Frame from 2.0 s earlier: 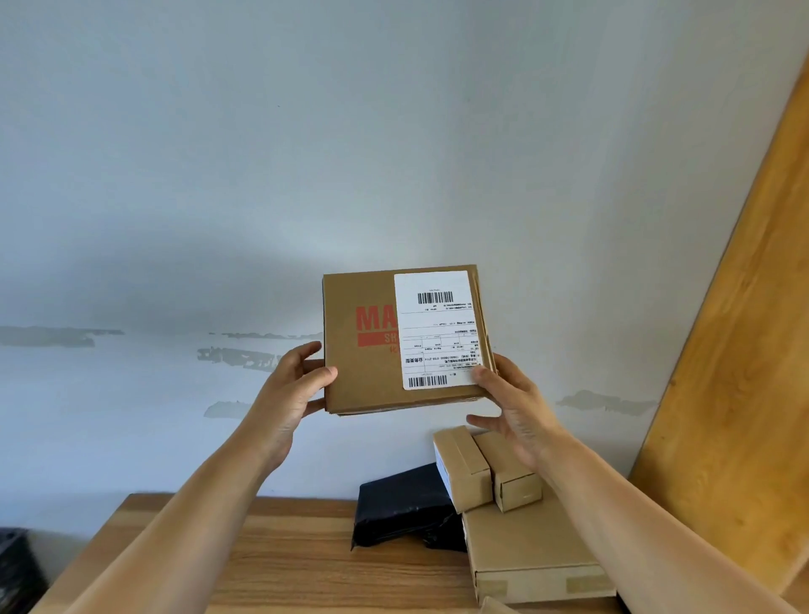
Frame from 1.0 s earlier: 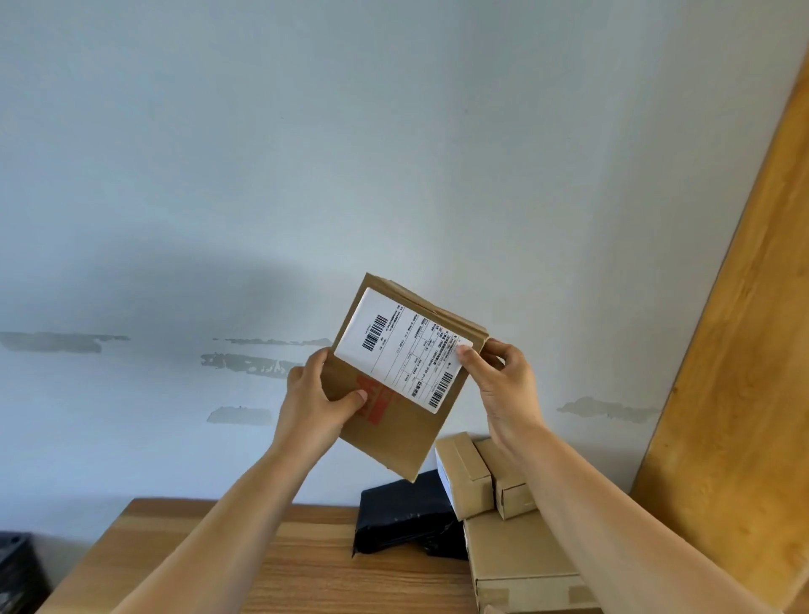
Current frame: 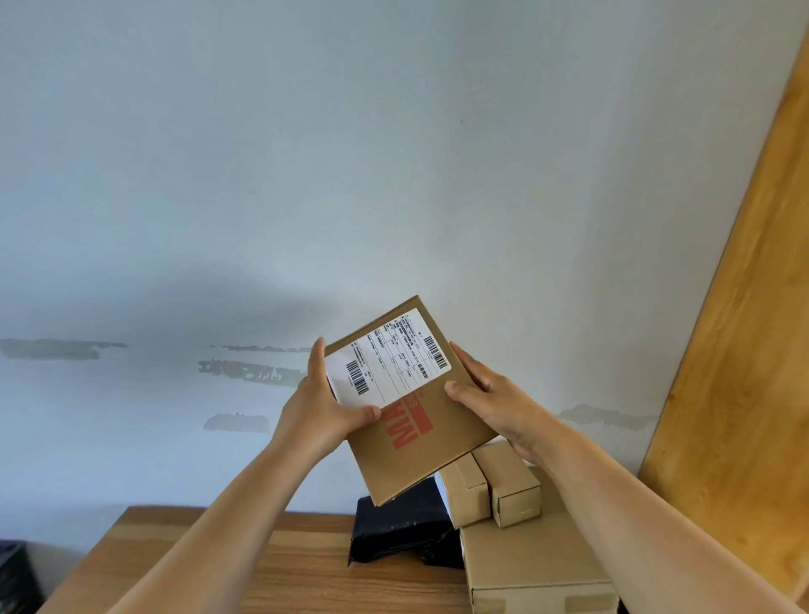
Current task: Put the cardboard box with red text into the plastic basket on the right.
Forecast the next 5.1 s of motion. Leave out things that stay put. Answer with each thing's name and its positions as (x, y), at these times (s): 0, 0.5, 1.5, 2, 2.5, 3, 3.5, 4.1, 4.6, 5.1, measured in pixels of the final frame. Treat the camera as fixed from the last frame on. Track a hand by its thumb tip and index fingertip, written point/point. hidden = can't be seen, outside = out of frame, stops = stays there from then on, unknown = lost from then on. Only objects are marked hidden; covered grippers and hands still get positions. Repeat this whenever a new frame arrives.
cardboard box with red text: (407, 399) (398, 414) (409, 370) (315, 442) outside outside outside outside outside outside
left hand: (380, 413)/(318, 334) (361, 415)/(323, 353) (358, 396)/(333, 361) (248, 496)/(224, 457) outside outside outside outside outside outside
right hand: (441, 383)/(443, 343) (466, 483)/(433, 357) (488, 363)/(483, 356) (404, 421)/(389, 415) outside outside outside outside outside outside

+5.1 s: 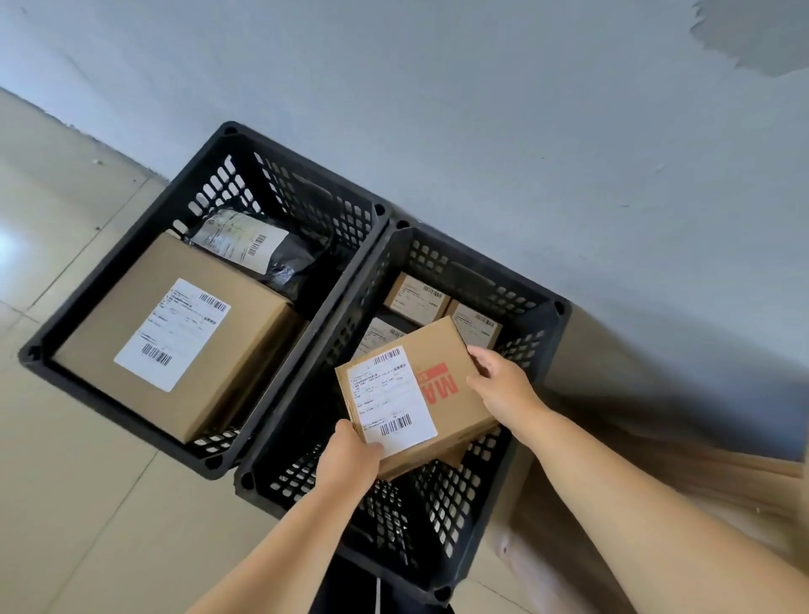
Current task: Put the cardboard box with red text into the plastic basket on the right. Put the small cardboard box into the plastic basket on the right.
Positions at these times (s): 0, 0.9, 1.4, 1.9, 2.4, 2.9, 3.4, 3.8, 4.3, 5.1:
cardboard box with red text: (417, 396) (445, 401) (453, 403) stops
left hand: (370, 446)/(360, 435) (391, 409)/(388, 389) (391, 412)/(394, 389) (387, 409)/(383, 391) (344, 400)/(359, 381) (375, 456)/(391, 436) (569, 558)/(571, 524) outside unknown
right hand: (470, 372)/(466, 341) (474, 407)/(495, 349) (462, 400)/(497, 340) (468, 403)/(491, 347) (499, 458)/(533, 402) (527, 491)/(552, 431) outside outside unknown

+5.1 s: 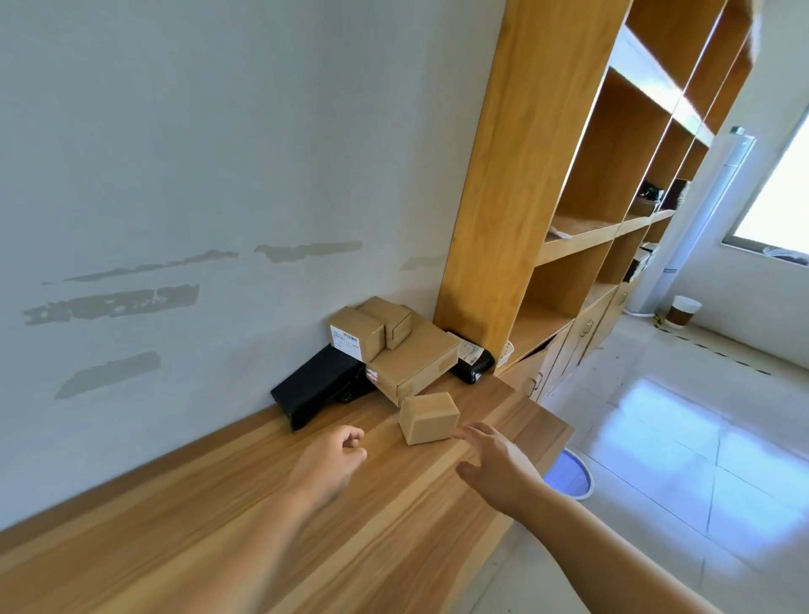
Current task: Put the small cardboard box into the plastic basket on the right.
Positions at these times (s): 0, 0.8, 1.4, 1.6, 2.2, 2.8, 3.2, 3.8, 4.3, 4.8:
small cardboard box with white label: (356, 334) (356, 334) (345, 331) (345, 332) (336, 304) (344, 269) (352, 279) (316, 358) (149, 568) outside
left hand: (361, 446)/(362, 428) (348, 369)/(344, 363) (344, 378)/(334, 373) (346, 376)/(337, 370) (345, 303)/(315, 281) (367, 269)/(364, 251) (381, 277)/(378, 260) (359, 361)/(337, 353) outside unknown
right hand: (458, 460)/(449, 425) (403, 348)/(390, 333) (360, 329)/(369, 300) (362, 332)/(372, 308) (394, 268)/(373, 265) (399, 233)/(389, 237) (405, 238)/(395, 244) (363, 312)/(358, 302) (251, 574)/(178, 507) unknown

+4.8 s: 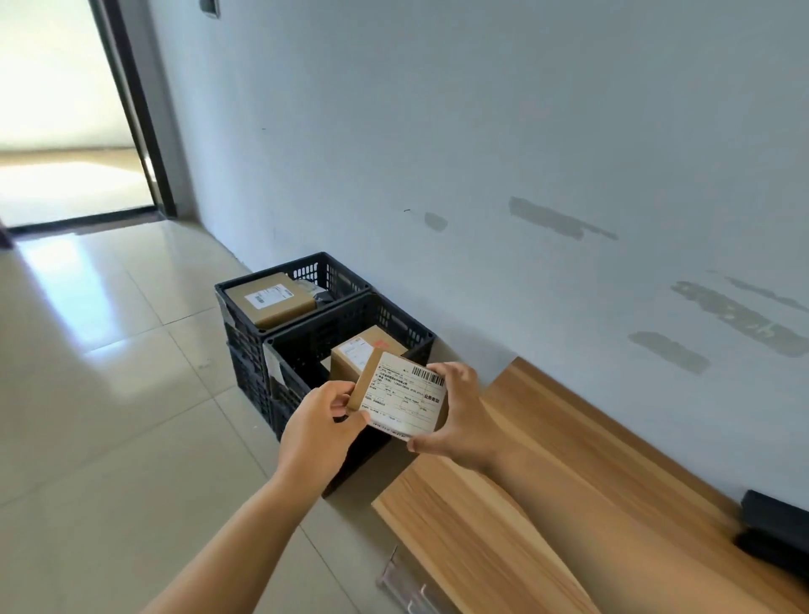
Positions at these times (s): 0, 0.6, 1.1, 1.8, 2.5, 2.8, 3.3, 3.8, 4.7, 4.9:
small cardboard box with white label: (399, 396) (324, 310) (348, 289) (377, 304) (396, 327) (393, 339) (395, 352) stops
left hand: (364, 411)/(361, 386) (289, 308)/(295, 296) (320, 277)/(325, 273) (346, 273)/(352, 276) (385, 310)/(388, 311) (380, 321)/(384, 325) (381, 337)/(386, 341) (381, 337)/(389, 339) (369, 333)/(366, 341) (368, 337)/(365, 341)
right hand: (405, 442)/(424, 367) (322, 332)/(340, 288) (342, 299)/(363, 270) (365, 298)/(392, 287) (394, 322)/(411, 306) (393, 325)/(403, 323) (394, 328)/(400, 338) (397, 333)/(398, 342) (392, 331)/(393, 339) (376, 329)/(389, 340)

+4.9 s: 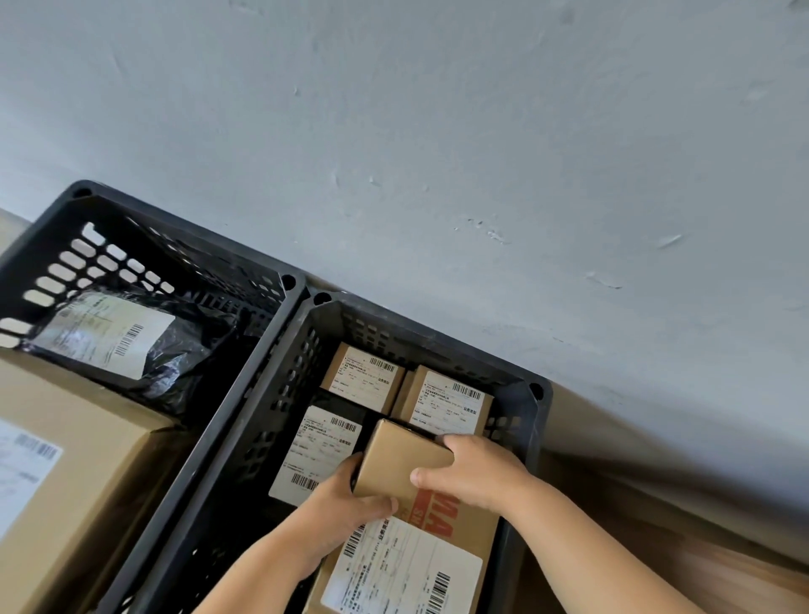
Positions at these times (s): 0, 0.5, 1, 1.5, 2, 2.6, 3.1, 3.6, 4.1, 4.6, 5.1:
cardboard box with red text: (407, 527) (409, 520) (407, 519) (407, 526) (432, 514) stops
left hand: (400, 512)/(372, 458) (400, 489)/(382, 444) (399, 495)/(383, 447) (398, 487)/(363, 429) (446, 546)/(417, 416) unknown
right hand: (410, 468)/(436, 430) (407, 452)/(426, 426) (422, 412)/(434, 406) (437, 419)/(442, 418) (562, 546)/(571, 439) unknown

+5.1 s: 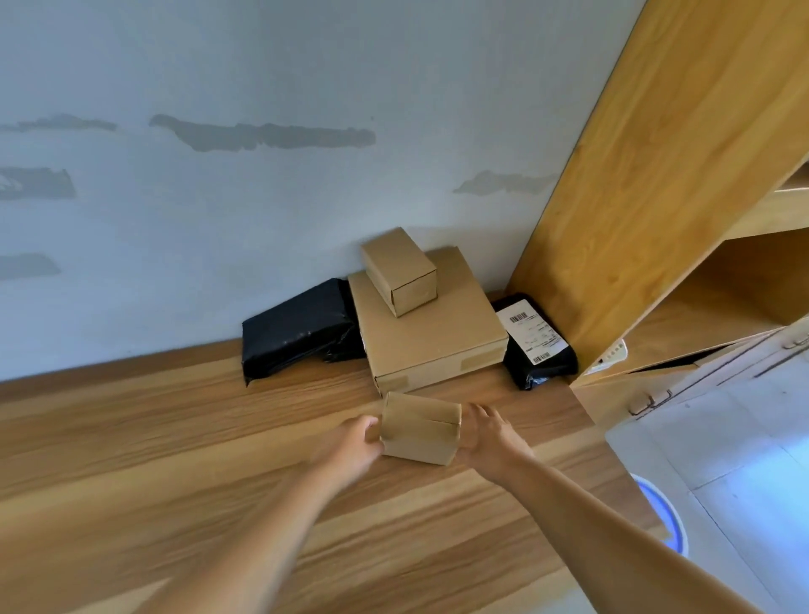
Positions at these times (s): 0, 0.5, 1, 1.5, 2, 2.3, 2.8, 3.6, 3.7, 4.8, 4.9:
small taped cardboard box with white label: (421, 428) (407, 439) (279, 366) (173, 317) (185, 278) (179, 266) (180, 292) (68, 264) (35, 277) outside outside
left hand: (378, 443)/(372, 419) (328, 455)/(316, 433) (175, 385)/(203, 400) (34, 329)/(41, 304) (75, 353)/(10, 243) (35, 311)/outside outside outside outside unknown
right hand: (460, 448)/(463, 412) (428, 462)/(435, 409) (286, 438)/(310, 352) (160, 340)/(168, 320) (165, 275)/(156, 278) (150, 334)/(160, 267) (161, 367)/(166, 213) (11, 379)/(56, 240) outside outside outside

